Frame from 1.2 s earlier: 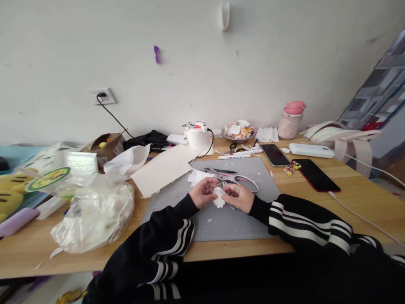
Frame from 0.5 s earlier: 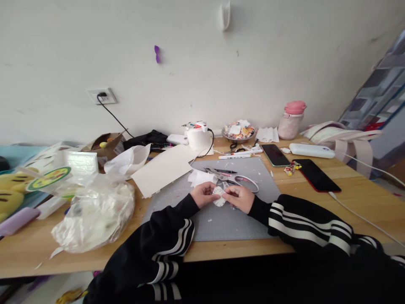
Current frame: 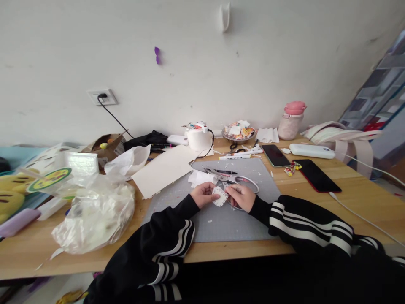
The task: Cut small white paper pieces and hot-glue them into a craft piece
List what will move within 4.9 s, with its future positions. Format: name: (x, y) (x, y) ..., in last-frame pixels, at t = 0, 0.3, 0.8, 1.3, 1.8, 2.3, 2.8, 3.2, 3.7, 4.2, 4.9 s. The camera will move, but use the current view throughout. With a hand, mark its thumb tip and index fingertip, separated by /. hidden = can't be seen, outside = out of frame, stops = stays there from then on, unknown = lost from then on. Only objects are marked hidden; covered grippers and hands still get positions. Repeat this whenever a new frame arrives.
white paper craft piece: (220, 196) (219, 196) (220, 187) (215, 186) (210, 182) stops
white hot glue gun: (197, 127) (197, 127) (197, 127) (197, 127) (197, 127) (199, 126) (209, 112) (244, 146) (231, 157) (225, 164) (224, 164)
left hand: (221, 197)/(214, 192) (221, 196)/(214, 192) (209, 180)/(217, 185) (216, 184)/(217, 190) (210, 180)/(211, 187) (210, 179)/(208, 186) (213, 179)/(211, 186) (215, 180)/(211, 186) (214, 182)/(209, 185) stops
right hand: (222, 189)/(226, 197) (221, 197)/(226, 198) (222, 191)/(227, 193) (220, 194)/(223, 198) (219, 173)/(220, 175) (205, 127)/(208, 125) (210, 124)/(209, 126) (243, 161)/(244, 158) (230, 170)/(237, 166) (230, 173)/(231, 167) (230, 174)/(228, 167)

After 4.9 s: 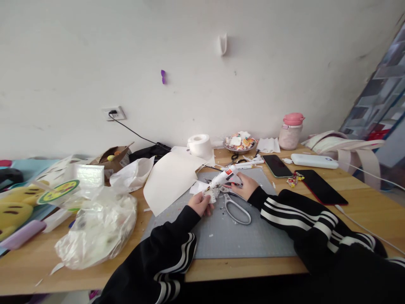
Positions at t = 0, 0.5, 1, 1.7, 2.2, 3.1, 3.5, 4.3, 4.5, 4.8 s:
white paper craft piece: (211, 194) (211, 194) (210, 193) (209, 193) (209, 193) (208, 193) (209, 193) (217, 187) (221, 191) (222, 192)
white hot glue gun: (225, 176) (224, 175) (225, 175) (224, 175) (225, 175) (225, 174) (233, 166) (237, 165) stops
left hand: (213, 194)/(209, 199) (212, 195)/(208, 199) (207, 194)/(208, 198) (209, 192)/(206, 198) (208, 191)/(204, 198) (205, 190)/(202, 196) (212, 193)/(208, 201) (221, 186)/(221, 190) (226, 191)/(223, 193) (229, 194)/(223, 196)
right hand: (232, 185)/(230, 178) (233, 184)/(230, 178) (233, 184)/(231, 180) (233, 183)/(232, 180) (233, 183)/(232, 179) (234, 183)/(232, 178) (231, 179)/(237, 177) (230, 187)/(231, 190) (227, 191)/(227, 193) (227, 192)/(229, 195)

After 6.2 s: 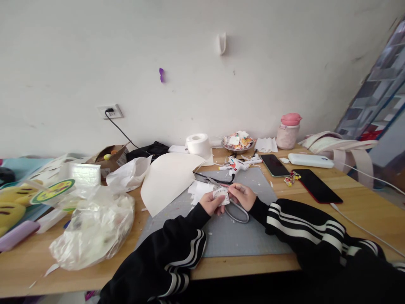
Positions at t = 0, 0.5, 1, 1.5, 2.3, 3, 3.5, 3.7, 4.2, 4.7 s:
left hand: (228, 194)/(223, 202) (231, 201)/(225, 207) (231, 200)/(225, 208) (230, 201)/(224, 209) (227, 201)/(224, 207) (225, 202)/(223, 208) (228, 202)/(226, 206) (228, 202)/(226, 207) (229, 203)/(224, 208) (228, 194)/(223, 201)
right hand: (227, 188)/(229, 193) (227, 186)/(225, 195) (228, 187)/(225, 197) (230, 189)/(225, 197) (230, 185)/(226, 196) (231, 191)/(225, 201) (228, 189)/(228, 196) (225, 194)/(227, 198) (225, 197)/(228, 199) (226, 192)/(228, 197)

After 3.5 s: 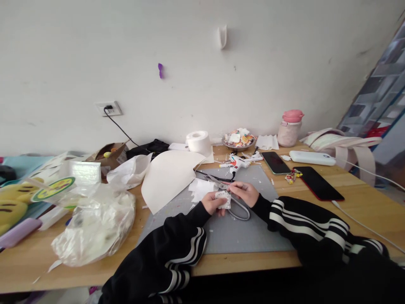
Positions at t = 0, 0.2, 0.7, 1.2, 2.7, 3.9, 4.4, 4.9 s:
left hand: (228, 199)/(226, 203) (228, 199)/(226, 204) (229, 200)/(224, 205) (228, 191)/(223, 198) (228, 192)/(222, 199) (231, 197)/(225, 202) stops
right hand: (228, 186)/(228, 193) (225, 191)/(227, 195) (225, 194)/(228, 196) (226, 189)/(228, 194) (230, 194)/(226, 199) (227, 196)/(229, 197) (227, 190)/(227, 194) (228, 191)/(227, 196)

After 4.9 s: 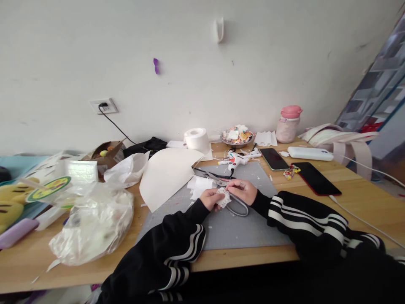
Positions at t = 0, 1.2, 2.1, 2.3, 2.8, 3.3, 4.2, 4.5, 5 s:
right hand: (227, 189)/(227, 194) (229, 184)/(224, 194) (228, 193)/(224, 202) (228, 193)/(225, 200) (232, 189)/(225, 196) stops

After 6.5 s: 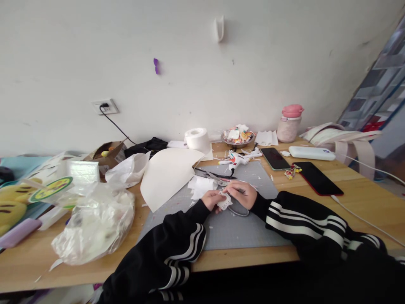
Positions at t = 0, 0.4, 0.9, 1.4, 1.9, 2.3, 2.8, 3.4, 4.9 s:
white paper craft piece: (225, 200) (225, 200) (226, 203) (226, 204) (227, 204) (225, 201) (226, 198) (221, 187) (221, 189)
left hand: (225, 197)/(225, 201) (228, 197)/(225, 200) (227, 201)/(228, 204) (230, 202)/(226, 206) (231, 202)/(227, 206) (229, 198)/(226, 203) (226, 194)/(225, 197) (225, 183)/(222, 188) (227, 187)/(223, 193)
right hand: (228, 187)/(222, 196) (230, 181)/(230, 192) (224, 191)/(227, 196) (224, 195)/(226, 197) (225, 192)/(227, 195) (225, 194)/(227, 196) (225, 189)/(230, 194) (224, 188)/(229, 191) (229, 181)/(231, 190)

